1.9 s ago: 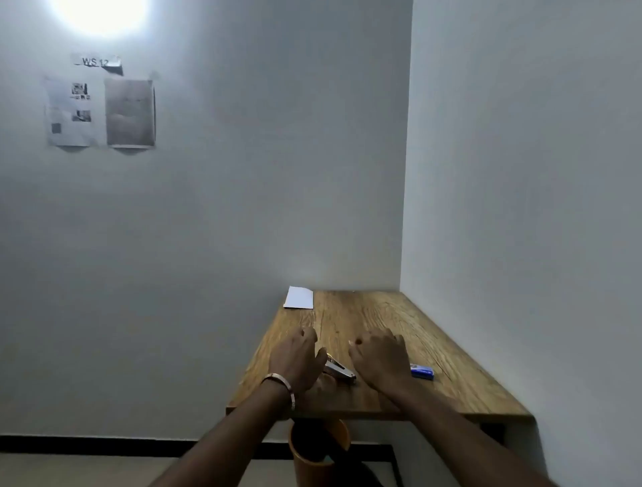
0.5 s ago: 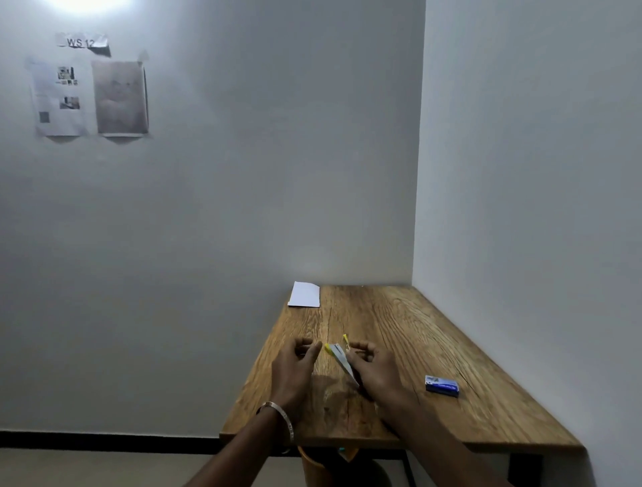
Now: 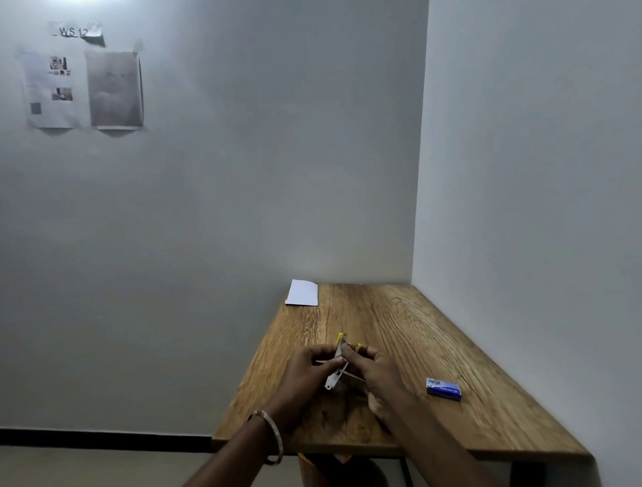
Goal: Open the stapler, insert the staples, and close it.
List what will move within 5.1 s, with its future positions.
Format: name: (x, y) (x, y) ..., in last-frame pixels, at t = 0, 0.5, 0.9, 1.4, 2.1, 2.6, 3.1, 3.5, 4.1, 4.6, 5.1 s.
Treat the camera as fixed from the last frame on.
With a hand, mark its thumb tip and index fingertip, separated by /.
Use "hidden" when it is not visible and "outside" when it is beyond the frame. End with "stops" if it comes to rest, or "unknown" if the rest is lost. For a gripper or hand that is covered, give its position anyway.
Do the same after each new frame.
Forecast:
metal stapler with yellow tips: (339, 365) (337, 368) (335, 370) (341, 370) (347, 376) (366, 374) (365, 373) (360, 373) (349, 373) stops
left hand: (340, 356)/(349, 352) (337, 357)/(346, 355) (320, 352)/(317, 339) (314, 361)/(310, 351) (335, 366)/(339, 357) (355, 371)/(366, 367) (359, 365)/(358, 361) (349, 364)/(358, 363) (331, 362)/(336, 359) (333, 374)/(338, 358) (334, 373)/(336, 358)
right hand: (339, 348)/(339, 352) (342, 351)/(338, 356) (353, 350)/(354, 345) (366, 368)/(369, 362) (371, 370)/(369, 364) (369, 370)/(369, 366) (374, 369)/(370, 365) (371, 370)/(371, 364) (373, 369)/(372, 365) (371, 369)/(368, 362) (372, 371)/(366, 367)

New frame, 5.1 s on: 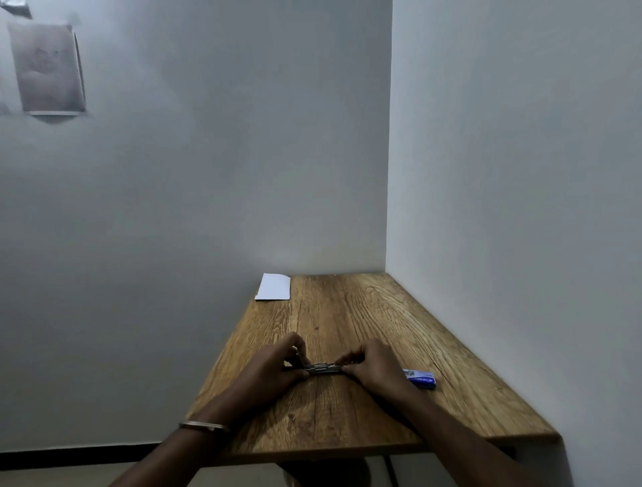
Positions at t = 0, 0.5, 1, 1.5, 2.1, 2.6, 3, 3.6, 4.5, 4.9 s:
metal stapler with yellow tips: (321, 370) (316, 368) (318, 368) (315, 369) (314, 369) (315, 357) (320, 349) (329, 335) (320, 365) (320, 369)
right hand: (342, 365)/(336, 361) (333, 363)/(331, 359) (340, 364)/(338, 360) (337, 365)/(330, 362) (338, 367)/(325, 364) (353, 357)/(348, 354) unknown

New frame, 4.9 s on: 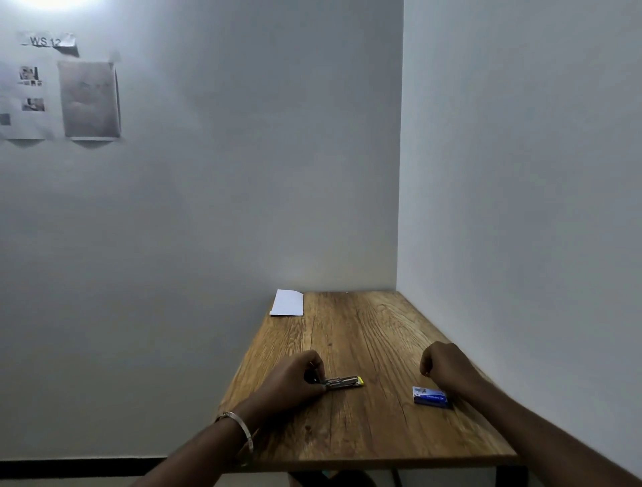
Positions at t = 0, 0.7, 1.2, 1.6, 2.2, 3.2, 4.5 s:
metal stapler with yellow tips: (337, 383) (335, 384) (306, 389) stops
blue staple box: (430, 397) (429, 395) (391, 396) (376, 398) stops
left hand: (323, 386)/(325, 374) (323, 390)/(328, 369) (358, 391)/(361, 377) (356, 397)/(356, 376) (370, 404)/(368, 386) (366, 403)/(364, 385) (367, 406)/(362, 381)
right hand: (432, 369)/(425, 373) (415, 394)/(420, 375) (385, 400)/(380, 374) (373, 404)/(365, 369) (387, 405)/(377, 371) (392, 395)/(385, 390) (387, 371)/(383, 374)

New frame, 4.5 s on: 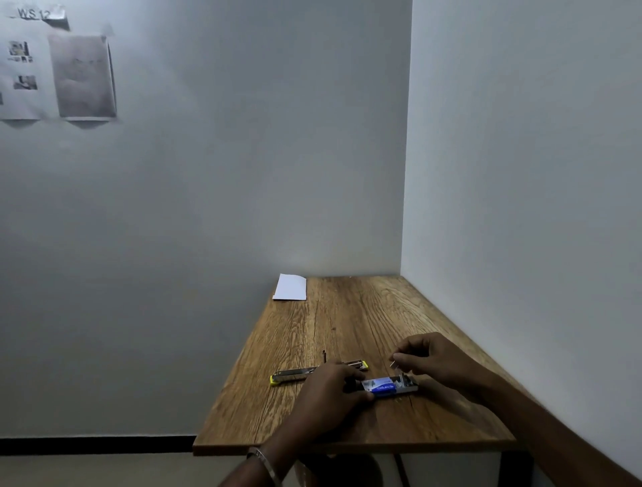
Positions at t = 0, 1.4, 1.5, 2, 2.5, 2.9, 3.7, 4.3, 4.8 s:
shiny strip of staples: (395, 367) (340, 362) (340, 362) (339, 365) (338, 368) hidden hidden hidden hidden
left hand: (372, 390)/(367, 365) (317, 370)/(312, 362) stops
right hand: (393, 355)/(389, 358) (340, 363)/(336, 348) (342, 364)/(337, 348) (345, 367)/(339, 352) (347, 371)/(338, 356) (342, 366)/(331, 364) (348, 337)/(338, 331) (332, 356)/(329, 350) (345, 365)/(343, 363)

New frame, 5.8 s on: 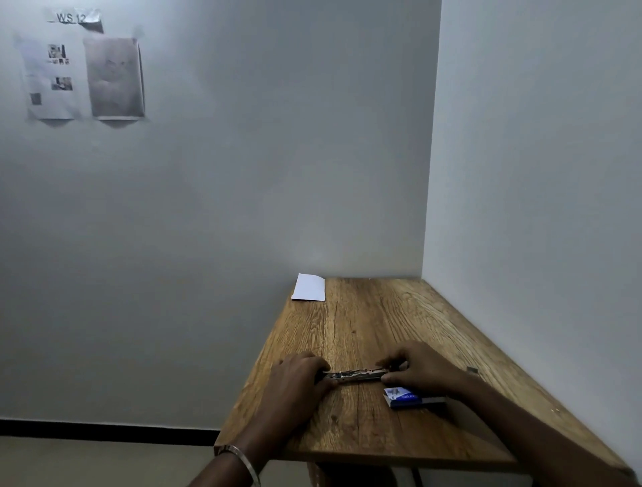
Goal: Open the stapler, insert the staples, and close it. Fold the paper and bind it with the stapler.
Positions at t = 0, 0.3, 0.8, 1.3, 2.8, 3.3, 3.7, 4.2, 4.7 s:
metal stapler with yellow tips: (347, 377) (342, 376) (354, 370) (370, 365) (390, 335) (395, 330) (408, 345) (407, 358) hidden
left hand: (339, 375)/(334, 364) (321, 379)/(317, 371) (356, 346)/(352, 324) (370, 362)/(375, 347) (334, 327)/(337, 339) (337, 328)/(340, 338) (347, 332)/(348, 340) (350, 335)/(351, 339) (356, 344)/(350, 335)
right hand: (383, 375)/(376, 363) (383, 374)/(377, 367) (381, 373)/(375, 365) (384, 369)/(378, 363) (389, 301)/(371, 316) (403, 294)/(375, 312) (395, 361)/(399, 355) (395, 372)/(391, 352) (373, 351)/(372, 331)

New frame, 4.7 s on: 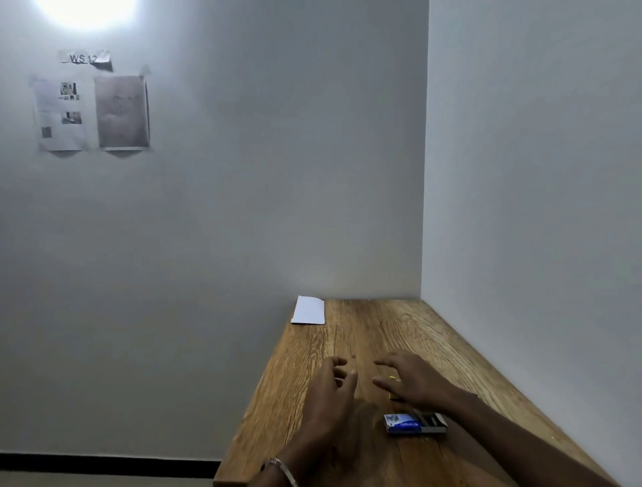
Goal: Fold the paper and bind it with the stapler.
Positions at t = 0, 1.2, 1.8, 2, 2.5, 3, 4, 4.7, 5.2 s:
white paper: (309, 310) (309, 303) (305, 312) (306, 319) (312, 342) (313, 360) (312, 356) stops
left hand: (354, 370)/(349, 361) (311, 324)/(302, 314) (307, 332)/(300, 339) (305, 340)/(300, 349) (301, 366)/(302, 376) (307, 379)/(309, 379) (303, 374)/(304, 377) (301, 365)/(300, 370) (306, 369)/(313, 363)
right hand: (371, 376)/(371, 356) (312, 330)/(315, 311) (316, 334)/(322, 339) (318, 344)/(322, 347) (328, 371)/(332, 377) (335, 390)/(331, 378) (336, 376)/(331, 373) (330, 365)/(330, 366) (325, 371)/(316, 363)

